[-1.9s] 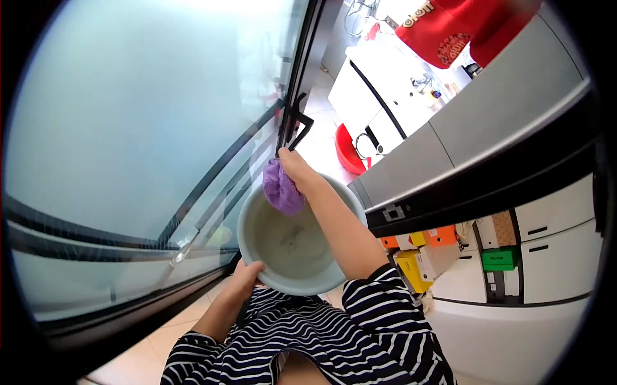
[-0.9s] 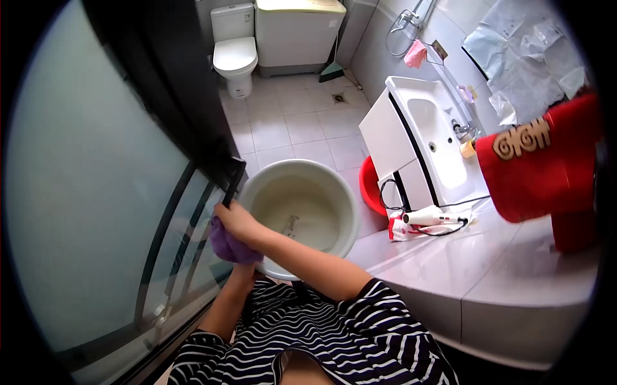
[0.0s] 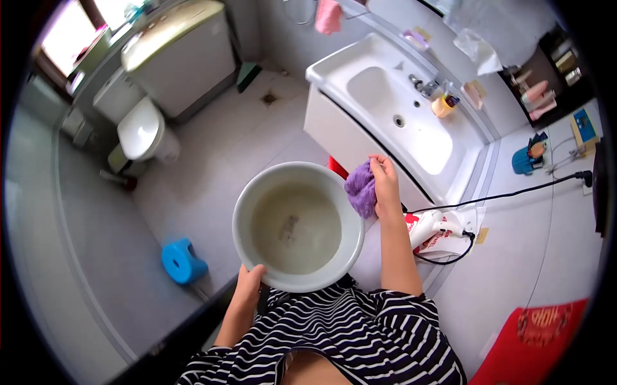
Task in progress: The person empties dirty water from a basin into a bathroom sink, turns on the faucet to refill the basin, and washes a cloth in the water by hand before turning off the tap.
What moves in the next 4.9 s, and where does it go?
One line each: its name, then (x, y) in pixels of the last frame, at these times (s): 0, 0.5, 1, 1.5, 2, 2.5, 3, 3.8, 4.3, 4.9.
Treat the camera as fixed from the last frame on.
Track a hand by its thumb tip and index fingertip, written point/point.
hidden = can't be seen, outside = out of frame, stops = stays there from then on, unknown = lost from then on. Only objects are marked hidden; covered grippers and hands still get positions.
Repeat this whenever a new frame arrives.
pale green plastic basin: (298, 227) (363, 130) (400, 107) (415, 113) (427, 118) (430, 124) (432, 123) (433, 118) stops
purple cloth: (361, 190) (419, 162) (439, 144) (456, 139) (469, 144) (473, 144) (475, 142) (475, 138) (474, 136) (474, 130)
left hand: (264, 267)/(266, 257) (321, 140)/(322, 138) (362, 95)/(365, 103) (380, 103)/(379, 113) (395, 111)/(394, 120) (399, 121)/(399, 130) (401, 121)/(400, 130) (401, 119)/(401, 126) stops
right hand: (373, 159)/(370, 157) (412, 143)/(413, 144) (441, 132)/(442, 134) (457, 129)/(457, 131) (466, 133)/(466, 134) (468, 132)/(467, 134) (471, 130)/(470, 132) (472, 125)/(471, 128) (471, 122)/(470, 125) (472, 115)/(471, 119)

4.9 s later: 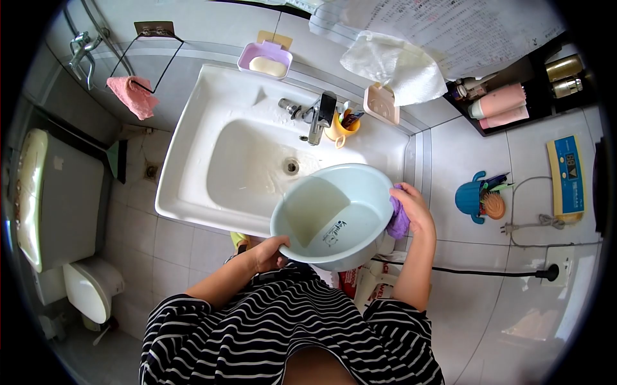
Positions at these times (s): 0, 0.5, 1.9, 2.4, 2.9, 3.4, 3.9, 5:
pale green plastic basin: (333, 217) (305, 205) (271, 180) (255, 177) (253, 183) (252, 195) (249, 201) (298, 170)
purple cloth: (398, 217) (367, 236) (292, 246) (278, 247) (272, 251) (266, 251) (262, 254) (360, 203)
left hand: (290, 243)/(292, 248) (263, 219)/(258, 219) (230, 148)/(237, 132) (237, 141)/(242, 128) (257, 137)/(256, 128) (294, 142)/(285, 129) (301, 142)/(288, 128) (259, 179)/(255, 168)
right hand: (393, 189)/(391, 189) (362, 217)/(360, 214) (295, 221)/(292, 219) (273, 225)/(271, 228) (263, 231)/(263, 235) (255, 229)/(253, 232) (249, 232)/(251, 236) (359, 182)/(363, 176)

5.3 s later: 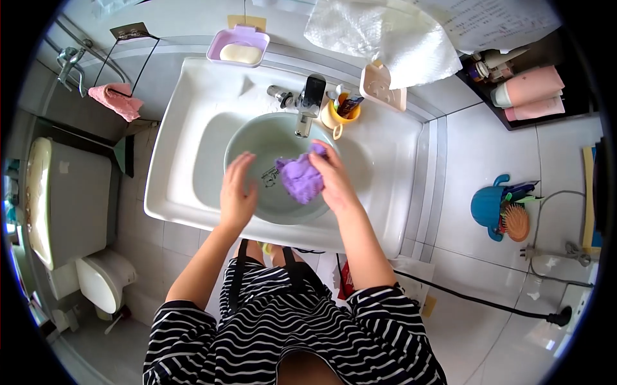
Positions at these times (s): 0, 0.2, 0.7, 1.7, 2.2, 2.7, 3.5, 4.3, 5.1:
purple cloth: (302, 177) (291, 176) (298, 169) (304, 169) (303, 170) (303, 169) (286, 153) (289, 164) (288, 168)
left hand: (251, 181)/(252, 158) (277, 177)/(280, 162) (289, 159)/(289, 154) (292, 174)/(290, 162) (288, 172)/(289, 166) (288, 171)/(288, 166) (284, 152)/(275, 135) (280, 146)/(281, 154) (275, 164)/(264, 156)
right hand: (313, 155)/(312, 142) (305, 151)/(309, 145) (311, 88)/(297, 102) (313, 87)/(304, 103) (312, 86)/(304, 104) (312, 86)/(304, 103) (304, 158)/(313, 160) (311, 151)/(301, 163) (300, 163)/(314, 156)

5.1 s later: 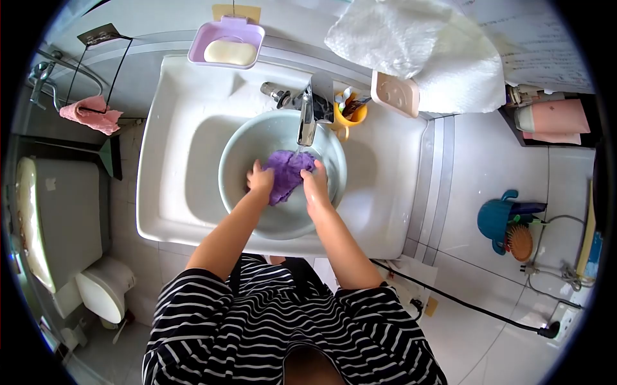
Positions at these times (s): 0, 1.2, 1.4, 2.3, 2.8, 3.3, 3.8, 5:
purple cloth: (287, 173) (290, 182) (287, 179) (295, 179) (304, 186) stops
left hand: (273, 168)/(260, 159) (272, 160)/(272, 162) (252, 155)/(259, 163) (296, 177)/(293, 169) (303, 174)/(298, 179) (286, 171)/(277, 149) (298, 177)/(293, 169) (292, 185)/(291, 159)
right hand: (302, 171)/(316, 160) (312, 164)/(301, 169) (309, 175)/(318, 168) (306, 168)/(296, 171) (309, 168)/(295, 173) (308, 190)/(324, 182) (310, 173)/(305, 176) (309, 188)/(320, 185)

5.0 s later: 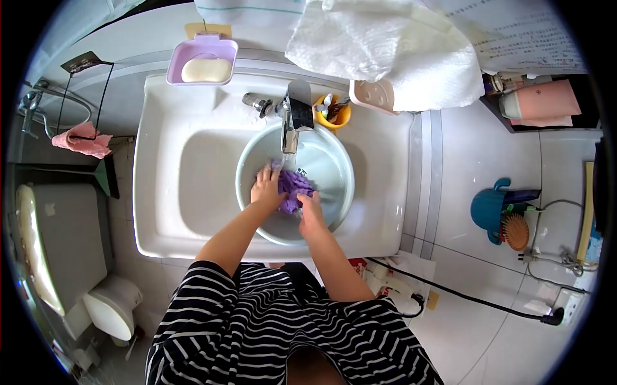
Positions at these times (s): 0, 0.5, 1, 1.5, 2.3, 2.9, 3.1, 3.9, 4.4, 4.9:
purple cloth: (294, 188) (292, 189) (292, 199) (292, 179) (291, 196) (299, 180) (298, 178) (291, 203) (288, 179) (289, 175)
left hand: (283, 192)/(279, 166) (315, 217)/(311, 199) (284, 176)/(280, 177) (285, 190)/(274, 168) (288, 183)/(283, 182) (286, 188)/(281, 172) (290, 188)/(278, 168) (296, 178)/(290, 183) (250, 174)/(261, 164) (279, 186)/(276, 164)
right hand: (299, 194)/(311, 190) (294, 176)/(280, 174) (308, 182)/(295, 181) (309, 189)/(306, 190) (299, 179)/(288, 181) (298, 194)/(315, 192) (302, 188)/(315, 186) (304, 178)/(287, 180) (331, 179)/(323, 179) (298, 189)/(321, 176)

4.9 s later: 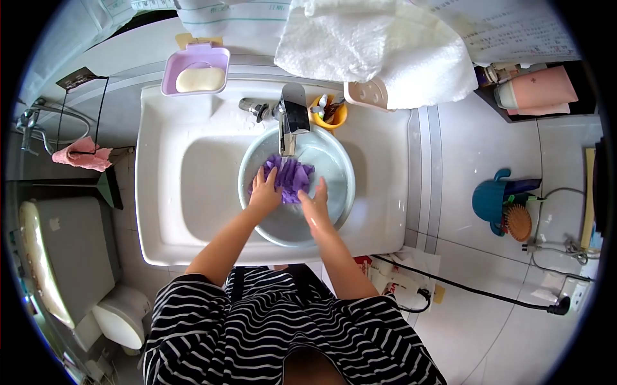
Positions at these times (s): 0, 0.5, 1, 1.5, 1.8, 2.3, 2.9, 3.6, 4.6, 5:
purple cloth: (289, 177) (293, 178) (289, 189) (293, 189) (298, 193) (295, 194) (289, 189) stops
left hand: (280, 189)/(276, 167) (293, 187)/(285, 176) (310, 210)/(304, 206) (281, 180)/(267, 163) (290, 194)/(277, 170) (325, 227)/(317, 218) (273, 174)/(271, 174) (271, 186)/(272, 169) (322, 219)/(311, 214) (274, 171)/(272, 173)
right hand: (299, 190)/(321, 176) (298, 179)/(306, 182) (296, 174)/(284, 181) (302, 193)/(321, 189) (308, 189)/(312, 189) (298, 173)/(284, 184) (309, 181)/(302, 181) (307, 184)/(324, 174) (295, 173)/(281, 179) (300, 183)/(291, 184)

